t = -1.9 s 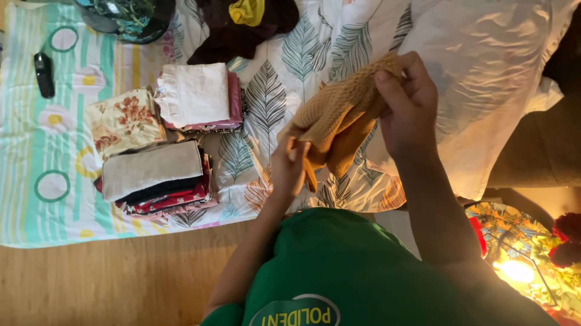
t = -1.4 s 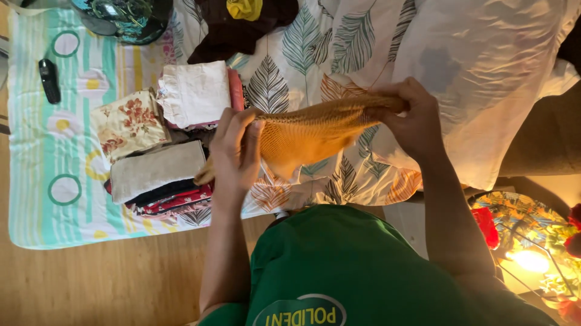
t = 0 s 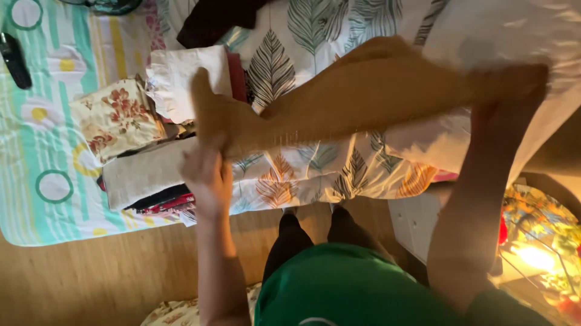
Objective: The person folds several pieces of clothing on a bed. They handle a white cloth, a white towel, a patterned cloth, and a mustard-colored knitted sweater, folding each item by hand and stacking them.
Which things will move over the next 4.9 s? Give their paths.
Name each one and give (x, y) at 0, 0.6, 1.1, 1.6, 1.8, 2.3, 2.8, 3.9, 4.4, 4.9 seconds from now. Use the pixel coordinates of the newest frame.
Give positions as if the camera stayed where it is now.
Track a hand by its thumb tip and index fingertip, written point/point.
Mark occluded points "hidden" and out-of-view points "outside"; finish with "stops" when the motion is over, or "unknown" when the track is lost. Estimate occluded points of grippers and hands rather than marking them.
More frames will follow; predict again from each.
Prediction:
mustard knitted sweater: (354, 98) (304, 137) (306, 129) (305, 122) (305, 123) (300, 125) (296, 123) (295, 127) (298, 136) (303, 144)
left hand: (222, 157)/(221, 140) (256, 185)/(257, 186) (255, 160)/(255, 155) (255, 142)/(235, 129) (246, 151)/(235, 147) (232, 157)/(221, 163) (234, 169)/(223, 170) (236, 161)/(222, 155) (253, 169)/(255, 172) (254, 196)/(239, 207)
right hand: (421, 108)/(417, 100) (367, 164)/(368, 161) (362, 138)/(366, 138) (276, 154)/(277, 141) (268, 153)/(271, 140) (251, 127)/(248, 122) (264, 150)/(252, 148) (323, 150)/(321, 142) (361, 155)/(362, 153) (374, 165)/(388, 164)

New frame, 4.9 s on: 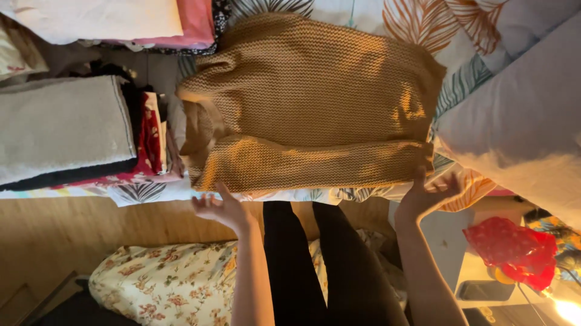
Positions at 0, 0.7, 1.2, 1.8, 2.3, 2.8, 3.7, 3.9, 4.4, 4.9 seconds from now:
mustard knitted sweater: (313, 107) (315, 116) (301, 118) (325, 53) (329, 66) (319, 56) (336, 123) (337, 123) (338, 14) (331, 79)
left hand: (223, 184)/(199, 197) (248, 218)/(237, 211) (212, 142)/(199, 132) (234, 132)/(213, 126) (153, 71)/(157, 80) (236, 108)/(228, 111) (193, 228)/(209, 205) (170, 192)/(174, 169) outside (236, 189)/(234, 186)
right hand: (421, 170)/(443, 172) (386, 193)/(389, 180) (468, 130)/(475, 122) (395, 127)/(411, 122) (520, 58)/(490, 63) (415, 75)/(426, 68) (458, 108)/(444, 91) (524, 82)/(512, 62) (513, 112)/(514, 94) (400, 170)/(401, 162)

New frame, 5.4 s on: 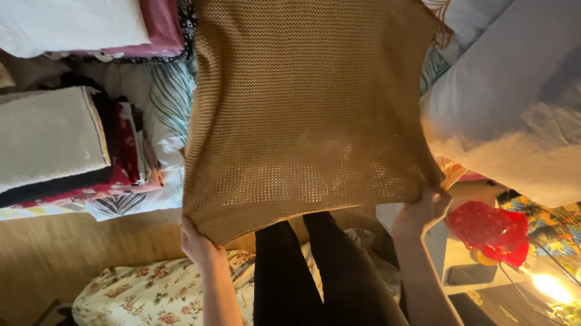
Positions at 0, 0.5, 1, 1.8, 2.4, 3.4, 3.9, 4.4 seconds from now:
mustard knitted sweater: (309, 109) (310, 94) (310, 89) (301, 94) (300, 89) (292, 96) (299, 101) (295, 102)
left hand: (179, 219)/(189, 207) (186, 145)/(168, 147) (217, 157)/(213, 162) (210, 136)/(191, 125) (218, 148)/(195, 140) (190, 156)/(170, 155) (249, 145)/(231, 126) (251, 146)/(230, 130)
right hand: (428, 182)/(437, 182) (439, 140)/(452, 134) (374, 139)/(373, 141) (289, 134)/(299, 115) (322, 150)/(334, 123) (366, 157)/(385, 134) (297, 177)/(282, 164) (362, 152)/(373, 127)

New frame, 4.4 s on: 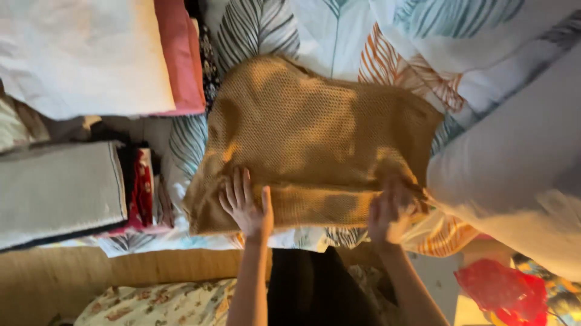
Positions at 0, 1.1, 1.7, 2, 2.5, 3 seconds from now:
mustard knitted sweater: (313, 145) (331, 132) (317, 157) (316, 158) (312, 160) (323, 161)
left hand: (267, 183)/(248, 165) (276, 72)/(276, 64) (220, 154)/(217, 147) (221, 142)/(211, 131) (325, 156)/(299, 140) (416, 202)/(425, 178)
right hand: (375, 198)/(389, 177) (424, 102)/(430, 95) (400, 166)/(406, 145) (405, 141)/(412, 127) (409, 152)/(426, 140) (449, 159)/(450, 147)

